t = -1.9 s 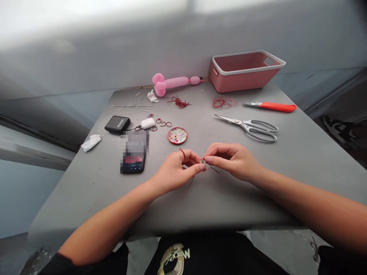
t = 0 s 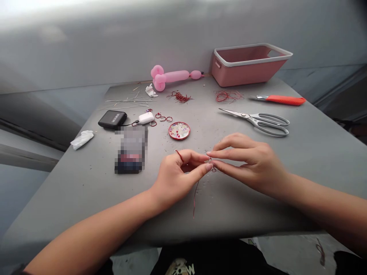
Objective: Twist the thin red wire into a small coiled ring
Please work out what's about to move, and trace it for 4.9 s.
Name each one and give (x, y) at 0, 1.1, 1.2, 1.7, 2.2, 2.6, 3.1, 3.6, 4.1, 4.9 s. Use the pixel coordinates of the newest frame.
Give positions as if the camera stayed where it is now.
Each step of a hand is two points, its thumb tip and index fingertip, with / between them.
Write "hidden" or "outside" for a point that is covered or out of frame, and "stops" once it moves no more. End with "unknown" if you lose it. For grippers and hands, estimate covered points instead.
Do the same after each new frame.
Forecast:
thin red wire: (210, 163) (210, 153) (210, 155) (213, 155) (210, 166) (210, 163) (211, 167) (211, 164) (214, 167) (212, 167)
left hand: (215, 168)/(209, 164) (160, 140)/(149, 128) (150, 140)/(135, 130) (146, 140)/(132, 129) (217, 166)/(210, 162) (215, 162)/(207, 161) (218, 165)/(206, 167) (216, 163)/(205, 164) (220, 169)/(213, 169) (216, 166)/(209, 169)
right hand: (214, 161)/(205, 161) (214, 153)/(217, 161) (214, 154)/(215, 161) (218, 156)/(220, 163) (210, 165)/(210, 171) (211, 167)/(207, 166) (215, 167)/(209, 173) (216, 156)/(213, 156) (215, 164)/(225, 165) (218, 167)/(222, 174)

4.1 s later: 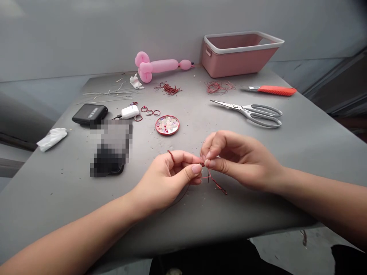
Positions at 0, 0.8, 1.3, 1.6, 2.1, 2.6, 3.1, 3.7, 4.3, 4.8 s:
thin red wire: (204, 166) (202, 165) (203, 167) (203, 167) (207, 174) (206, 167) (209, 174) (201, 163) (199, 160) (204, 167)
left hand: (211, 168)/(204, 167) (207, 164)/(199, 168) (207, 170)/(196, 172) (207, 172)/(201, 170) (207, 173)/(203, 174) (206, 165)/(202, 165) (216, 174)/(205, 177) (203, 162)/(196, 167) (204, 163)/(195, 162) (207, 171)/(201, 168)
right hand: (205, 162)/(217, 163) (209, 165)/(213, 174) (202, 162)/(210, 173) (198, 166)/(209, 174) (208, 157)/(213, 172) (205, 166)/(204, 156) (212, 178)/(220, 170) (223, 131)/(232, 138) (209, 161)/(199, 165) (208, 161)/(206, 170)

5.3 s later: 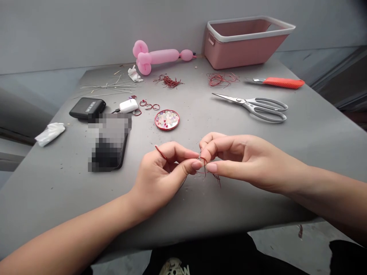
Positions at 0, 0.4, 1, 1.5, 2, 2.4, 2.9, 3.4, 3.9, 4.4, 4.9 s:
thin red wire: (204, 162) (204, 168) (200, 162) (200, 163) (208, 170) (202, 161) (204, 163) (205, 168) (201, 159) (203, 169) (207, 168)
left hand: (203, 161)/(197, 162) (215, 172)/(203, 169) (211, 161)/(195, 166) (206, 156)/(198, 161) (216, 172)/(207, 171) (207, 160)/(199, 162) (208, 166)/(199, 165) (206, 172)/(202, 172) (200, 164)/(195, 164) (206, 173)/(203, 172) (204, 168)/(200, 172)
right hand: (204, 169)/(203, 170) (205, 170)/(210, 175) (204, 160)/(199, 164) (199, 159)/(207, 164) (201, 149)/(206, 172) (205, 153)/(207, 162) (202, 150)/(207, 159) (198, 160)/(206, 174) (219, 141)/(222, 146) (208, 165)/(205, 172) (204, 171)/(213, 181)

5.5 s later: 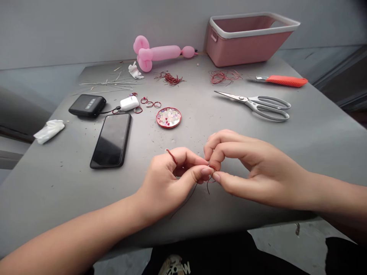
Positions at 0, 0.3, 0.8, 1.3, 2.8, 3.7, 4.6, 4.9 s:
thin red wire: (210, 171) (207, 168) (208, 165) (210, 163) (210, 166) (204, 158) (203, 159) (209, 165)
left hand: (212, 168)/(207, 172) (213, 163)/(205, 168) (210, 163)/(203, 167) (208, 162)/(202, 165) (208, 166)/(208, 169) (211, 168)/(200, 161) (207, 163)/(202, 164) (209, 165)/(205, 167)
right hand: (215, 173)/(217, 178) (209, 165)/(213, 170) (212, 160)/(210, 171) (211, 143)/(210, 161) (211, 154)/(215, 170) (210, 160)/(207, 162) (213, 158)/(203, 161) (205, 163)/(210, 176)

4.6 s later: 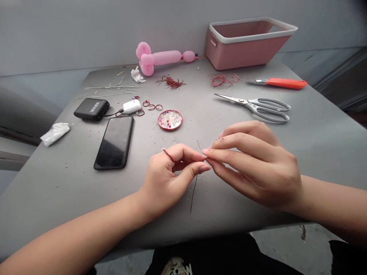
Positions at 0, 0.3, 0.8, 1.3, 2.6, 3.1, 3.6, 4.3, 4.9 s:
thin red wire: (204, 160) (210, 166) (208, 166) (207, 163) (207, 167) (209, 170) (204, 161) (197, 149) (200, 152)
left hand: (208, 164)/(203, 165) (210, 165)/(206, 168) (209, 166)/(205, 168) (204, 164)/(204, 167) (207, 168)/(202, 171) (211, 172)/(212, 178) (209, 164)/(206, 162) (200, 149)/(192, 151) (202, 157)/(191, 158)
right hand: (213, 159)/(203, 161) (206, 164)/(211, 176) (213, 168)/(216, 174) (205, 165)/(210, 169) (209, 160)/(210, 172) (214, 166)/(220, 177) (216, 167)/(214, 173) (205, 162)/(203, 149) (212, 138)/(212, 141)

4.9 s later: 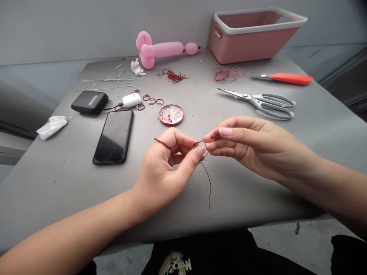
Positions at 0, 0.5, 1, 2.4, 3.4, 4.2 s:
thin red wire: (203, 147) (202, 148) (210, 157) (207, 153) (209, 154) (212, 156)
left hand: (206, 152)/(194, 153) (205, 150)/(194, 152) (213, 160)/(208, 157) (216, 159)/(207, 157) (207, 155)/(206, 155) (211, 159)/(205, 159)
right hand: (217, 133)/(216, 136) (223, 134)/(222, 135) (218, 161)/(214, 157) (216, 155)/(210, 148) (210, 160)/(208, 160) (219, 147)/(215, 163)

